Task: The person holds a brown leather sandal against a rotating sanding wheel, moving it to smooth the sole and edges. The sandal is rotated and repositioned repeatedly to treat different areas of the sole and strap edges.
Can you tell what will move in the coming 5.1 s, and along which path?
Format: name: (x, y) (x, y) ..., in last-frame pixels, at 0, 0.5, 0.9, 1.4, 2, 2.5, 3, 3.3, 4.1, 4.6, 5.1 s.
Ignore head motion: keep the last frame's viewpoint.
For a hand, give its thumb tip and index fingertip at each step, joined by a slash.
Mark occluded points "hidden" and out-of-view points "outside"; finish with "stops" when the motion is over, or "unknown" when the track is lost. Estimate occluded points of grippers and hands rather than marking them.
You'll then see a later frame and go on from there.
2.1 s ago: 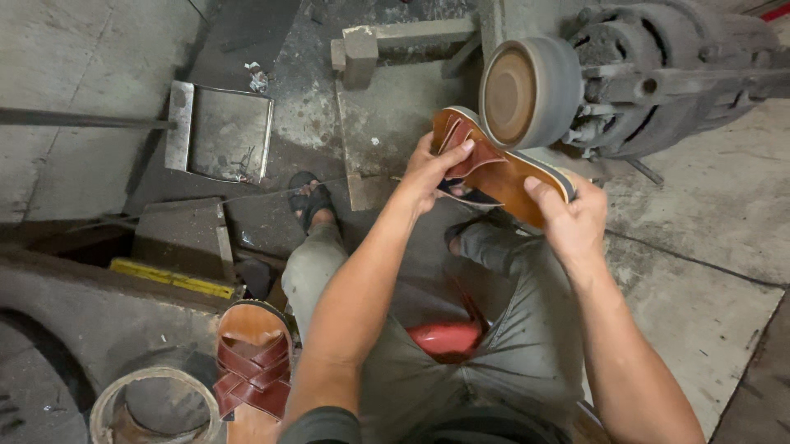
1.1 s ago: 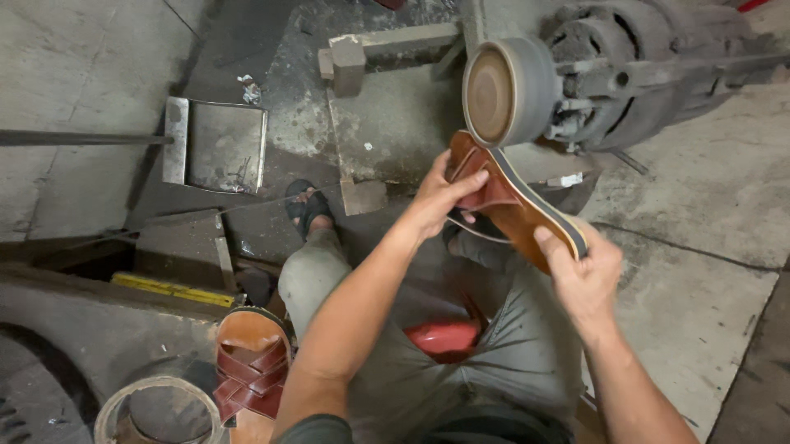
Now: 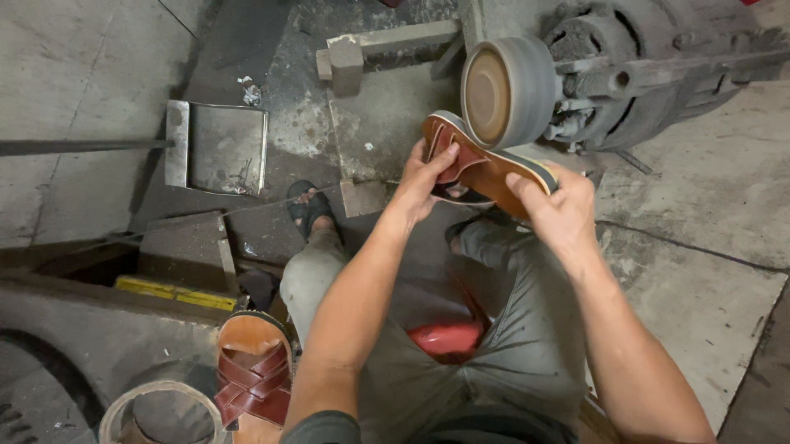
brown leather cross-strap sandal: (486, 168) (484, 170) (489, 168) (517, 207) (481, 165) (511, 199) (486, 170) (493, 174) (494, 176) (511, 215) (498, 184)
left hand: (458, 144)/(435, 137) (455, 144)/(431, 138) (459, 144)/(436, 136) (485, 172)/(467, 157) (454, 141)/(438, 136) (481, 166)/(460, 152) (460, 144)/(443, 136) (465, 145)/(448, 139) (465, 147)/(444, 136) (489, 183)/(457, 154) (474, 156)/(451, 138)
right hand: (506, 179)/(521, 193) (506, 181)/(518, 193) (511, 183)/(528, 199) (536, 222)/(550, 231) (503, 177)/(516, 193) (536, 216)/(549, 229) (507, 181)/(522, 199) (513, 183)/(525, 199) (515, 188)/(529, 200) (528, 250)/(536, 223) (510, 202)/(522, 206)

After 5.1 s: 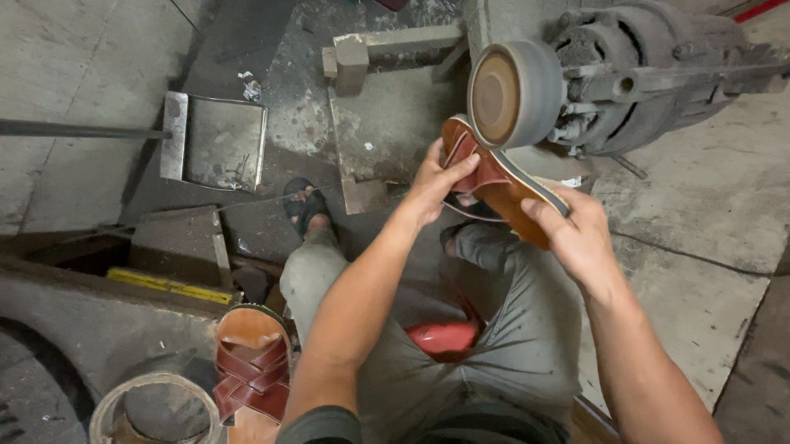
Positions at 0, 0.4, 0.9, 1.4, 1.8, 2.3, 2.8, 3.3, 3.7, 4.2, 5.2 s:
brown leather cross-strap sandal: (501, 184) (517, 221) (502, 196) (503, 191) (519, 225) (497, 183) (491, 177) (501, 189) (462, 160) (486, 169) (494, 196)
left hand: (479, 156)/(454, 138) (500, 188)/(470, 152) (483, 163)/(454, 142) (481, 159)/(456, 139) (504, 194)/(470, 157) (464, 147)/(442, 143) (458, 140)/(440, 137) (469, 156)/(454, 148) (428, 131)/(411, 127) (453, 135)/(430, 136) (474, 153)/(446, 141)
right hand: (515, 200)/(525, 204) (535, 254)/(544, 244) (523, 219)/(526, 211) (524, 211)/(531, 215) (545, 256)/(555, 261) (518, 194)/(526, 201) (512, 179)/(519, 191) (530, 206)/(532, 199) (487, 172)/(496, 176) (508, 180)/(517, 183) (505, 210)/(499, 198)

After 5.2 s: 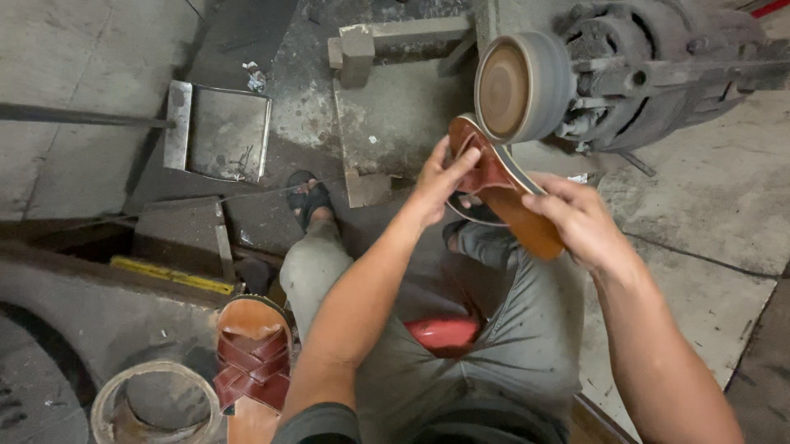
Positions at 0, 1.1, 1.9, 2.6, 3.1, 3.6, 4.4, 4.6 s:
brown leather cross-strap sandal: (501, 190) (517, 210) (515, 214) (506, 199) (516, 224) (497, 174) (512, 202) (509, 179)
left hand: (481, 146)/(453, 134) (485, 159)/(475, 156) (497, 154)/(472, 147) (483, 143)/(471, 139) (499, 165)/(484, 151) (457, 129)/(456, 130) (483, 148)/(458, 147) (468, 135)/(450, 139)
right hand: (512, 203)/(507, 191) (553, 220)/(540, 191) (540, 243)/(535, 215) (527, 219)/(524, 196) (539, 255)/(537, 228) (521, 176)/(519, 179) (533, 221)/(523, 209) (542, 184)/(533, 174)

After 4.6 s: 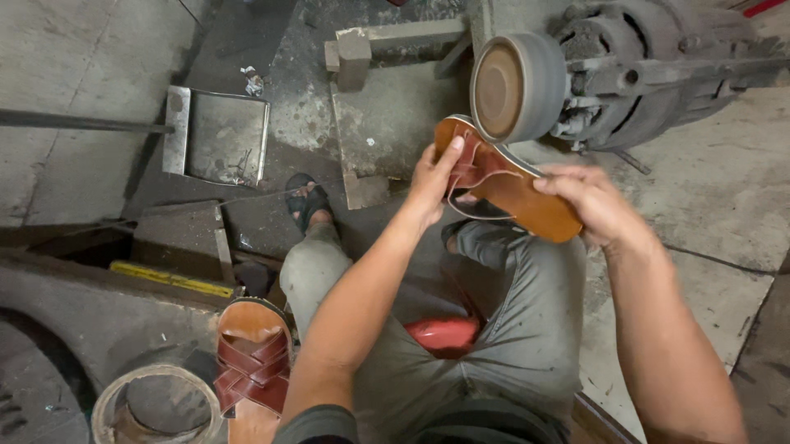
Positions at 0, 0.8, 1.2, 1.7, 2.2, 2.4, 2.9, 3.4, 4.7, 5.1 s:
brown leather cross-strap sandal: (504, 180) (518, 227) (504, 208) (510, 217) (515, 205) (504, 185) (503, 175) (521, 236) (508, 235) (498, 218)
left hand: (463, 137)/(445, 142) (516, 170)/(485, 151) (486, 147)/(462, 139) (494, 161)/(472, 148) (480, 163)/(457, 162) (456, 150)/(455, 156) (457, 133)/(453, 143) (514, 182)/(488, 151) (509, 188)/(487, 156) (497, 161)/(476, 143)
right hand: (536, 184)/(527, 175) (547, 260)/(537, 241) (531, 233)/(526, 215) (534, 244)/(533, 221) (566, 217)/(564, 203) (547, 204)/(542, 190) (522, 187)/(533, 190) (554, 267)/(546, 234) (504, 220)/(511, 188) (488, 192)/(492, 163)

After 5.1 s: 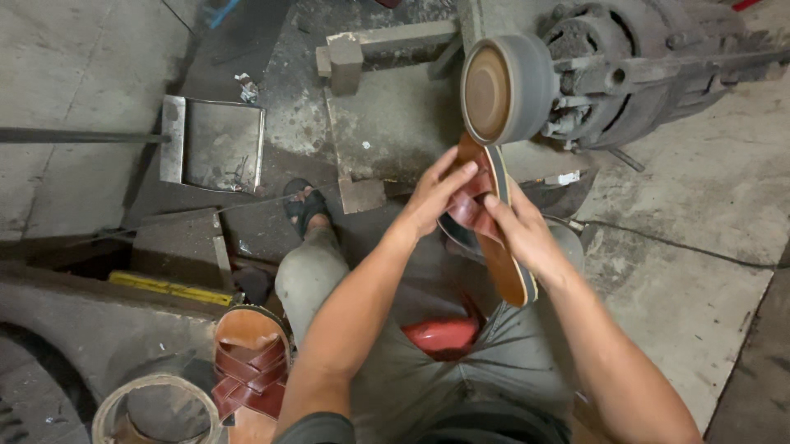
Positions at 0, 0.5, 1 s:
brown leather cross-strap sandal: (492, 221) (501, 212) (498, 194)
left hand: (489, 164)/(470, 146) (477, 154)/(471, 145) (464, 138)/(461, 135)
right hand: (481, 196)/(485, 166) (479, 210)/(500, 179) (461, 183)/(480, 171)

